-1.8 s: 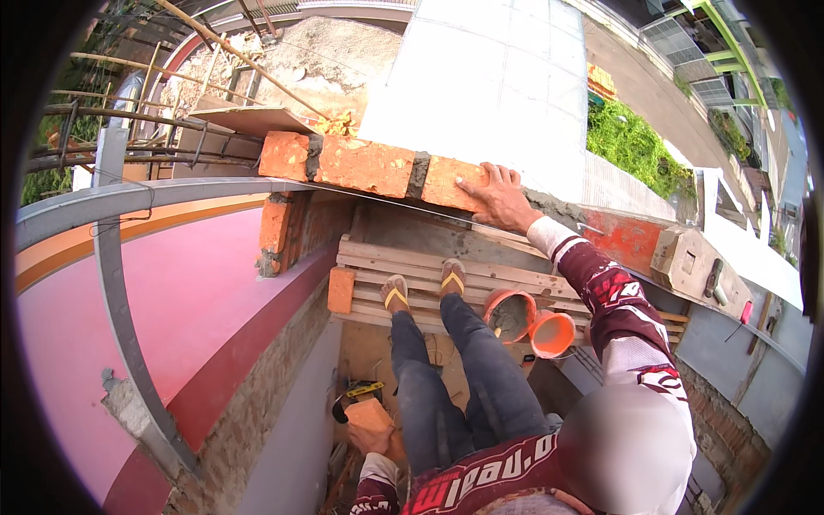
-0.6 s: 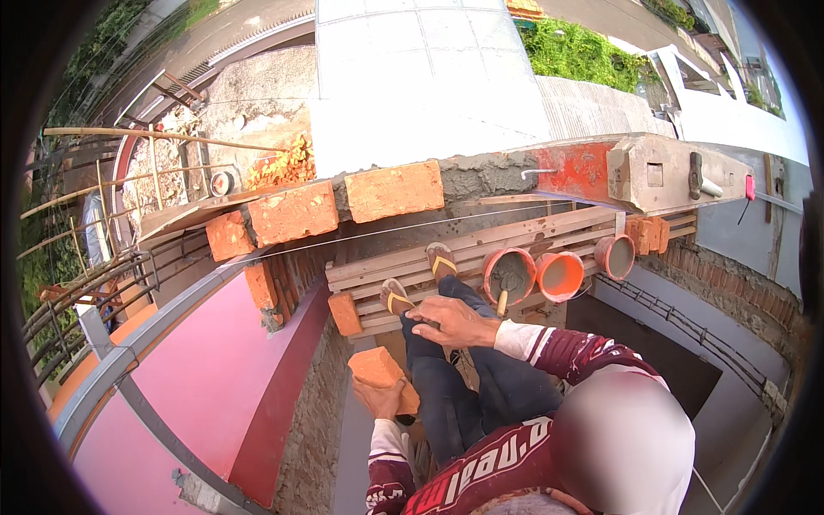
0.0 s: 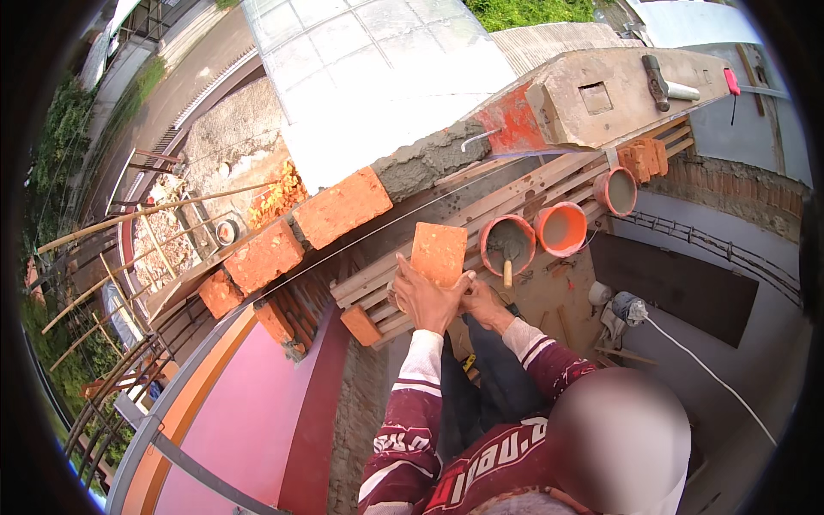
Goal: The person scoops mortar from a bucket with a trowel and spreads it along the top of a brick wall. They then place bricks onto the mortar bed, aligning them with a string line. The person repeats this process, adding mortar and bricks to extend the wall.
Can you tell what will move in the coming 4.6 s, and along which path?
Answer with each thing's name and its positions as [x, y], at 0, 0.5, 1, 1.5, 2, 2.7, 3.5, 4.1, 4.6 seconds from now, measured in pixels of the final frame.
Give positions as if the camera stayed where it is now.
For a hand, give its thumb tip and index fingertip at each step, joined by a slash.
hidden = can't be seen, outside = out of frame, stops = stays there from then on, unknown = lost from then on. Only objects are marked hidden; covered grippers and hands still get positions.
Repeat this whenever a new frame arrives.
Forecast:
orange clay brick: [438, 255] [459, 183] [446, 165] [440, 159] stops
left hand: [460, 280]/[396, 260] [403, 385]/[374, 372] [410, 390]/[385, 378] [411, 391]/[386, 379] [408, 389]/[383, 376] [398, 389]/[372, 376] [393, 382]/[371, 367] [435, 388]/[397, 383] [445, 382]/[413, 380]
right hand: [448, 294]/[446, 284] [453, 207]/[449, 199] [437, 187]/[432, 182] [428, 177]/[424, 178] [436, 173]/[431, 177] [430, 167]/[427, 171] [424, 168]/[436, 174] [437, 237]/[449, 225] [477, 325]/[496, 324]

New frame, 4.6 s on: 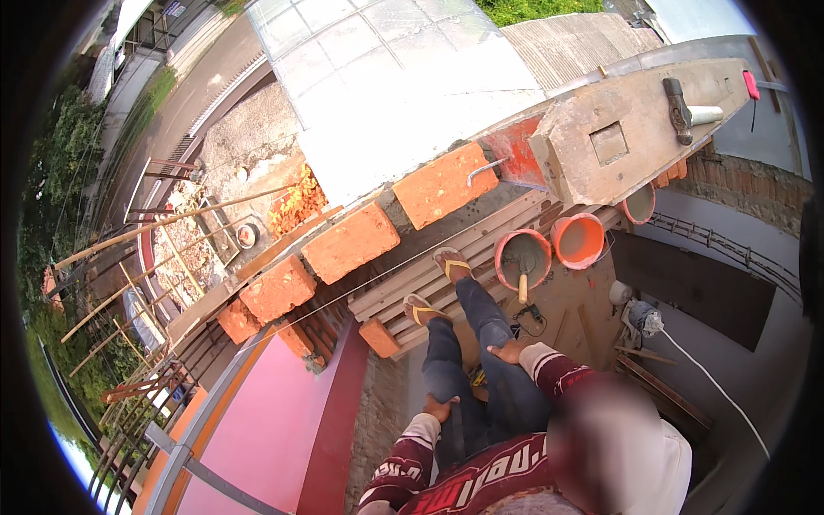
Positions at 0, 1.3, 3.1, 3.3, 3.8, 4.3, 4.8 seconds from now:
orange mortar bucket: [523, 259] [528, 259] [372, 436] [349, 463] [328, 471] [313, 480] [308, 499]
wooden-handled trowel: [523, 276] [529, 277] [384, 394] [374, 429] [293, 485] [326, 464] [340, 428]
left hand: [459, 397]/[429, 394] [473, 315]/[457, 303] [363, 459]/[344, 449] [350, 482]/[329, 474] [321, 492]/[324, 494] [303, 498]/[287, 492] [304, 514]/outside
right hand: [491, 343]/[511, 340] [523, 285]/[534, 281] [410, 409]/[390, 394] [408, 441]/[394, 426] [333, 506]/[326, 496] [363, 478]/[351, 462] [367, 460]/[363, 439]

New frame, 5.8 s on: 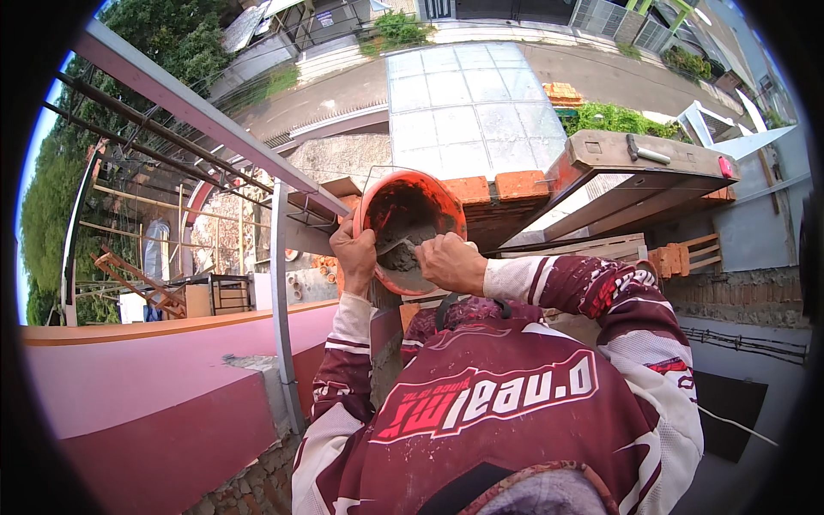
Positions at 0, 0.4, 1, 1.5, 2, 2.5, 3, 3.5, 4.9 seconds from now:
orange mortar bucket: [409, 230] [414, 241] [403, 236] [411, 238] [430, 232] [453, 225] [441, 243] [411, 300] [402, 219]
wooden-handled trowel: [406, 243] [428, 270] [436, 251] [455, 220] [447, 239] [472, 256] [470, 255] [416, 201] [414, 199]
left hand: [368, 234]/[371, 231] [376, 240]/[372, 248] [374, 244]/[374, 248] [387, 248]/[385, 254] [388, 246]/[389, 252] [422, 242]/[424, 247] [417, 268]/[415, 272] [401, 328]/[397, 332] [372, 248]/[364, 234]
right hand: [430, 247]/[435, 239] [445, 276]/[450, 278] [446, 255]/[457, 258] [477, 243]/[472, 226] [475, 256]/[468, 243] [485, 258]/[488, 257] [494, 258]/[498, 262] [430, 202]/[441, 208] [439, 225]/[428, 210]

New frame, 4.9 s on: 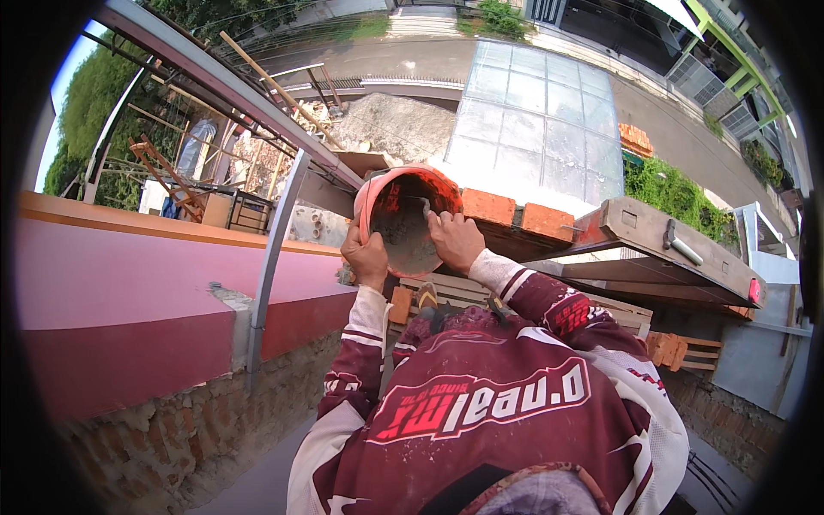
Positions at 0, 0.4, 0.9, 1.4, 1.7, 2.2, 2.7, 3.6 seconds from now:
orange mortar bucket: [408, 220] [426, 211] [431, 206] [437, 196] [439, 204] [449, 207] [434, 195] [410, 276]
wooden-handled trowel: [425, 206] [433, 223] [428, 229] [459, 217] [443, 227] [447, 240] [493, 190] [464, 245]
left hand: [370, 237]/[368, 221] [386, 215]/[388, 202] [382, 212]/[377, 220] [405, 206]/[396, 217] [397, 214]/[385, 225] [405, 216]/[398, 223] [409, 207]/[400, 219] [380, 292]/[374, 294]
right hand: [439, 240]/[435, 221] [450, 238]/[453, 223] [450, 243]/[445, 235] [469, 229]/[474, 231] [459, 243]/[456, 231] [460, 245]/[459, 255] [499, 228]/[502, 216] [482, 259]/[478, 262]

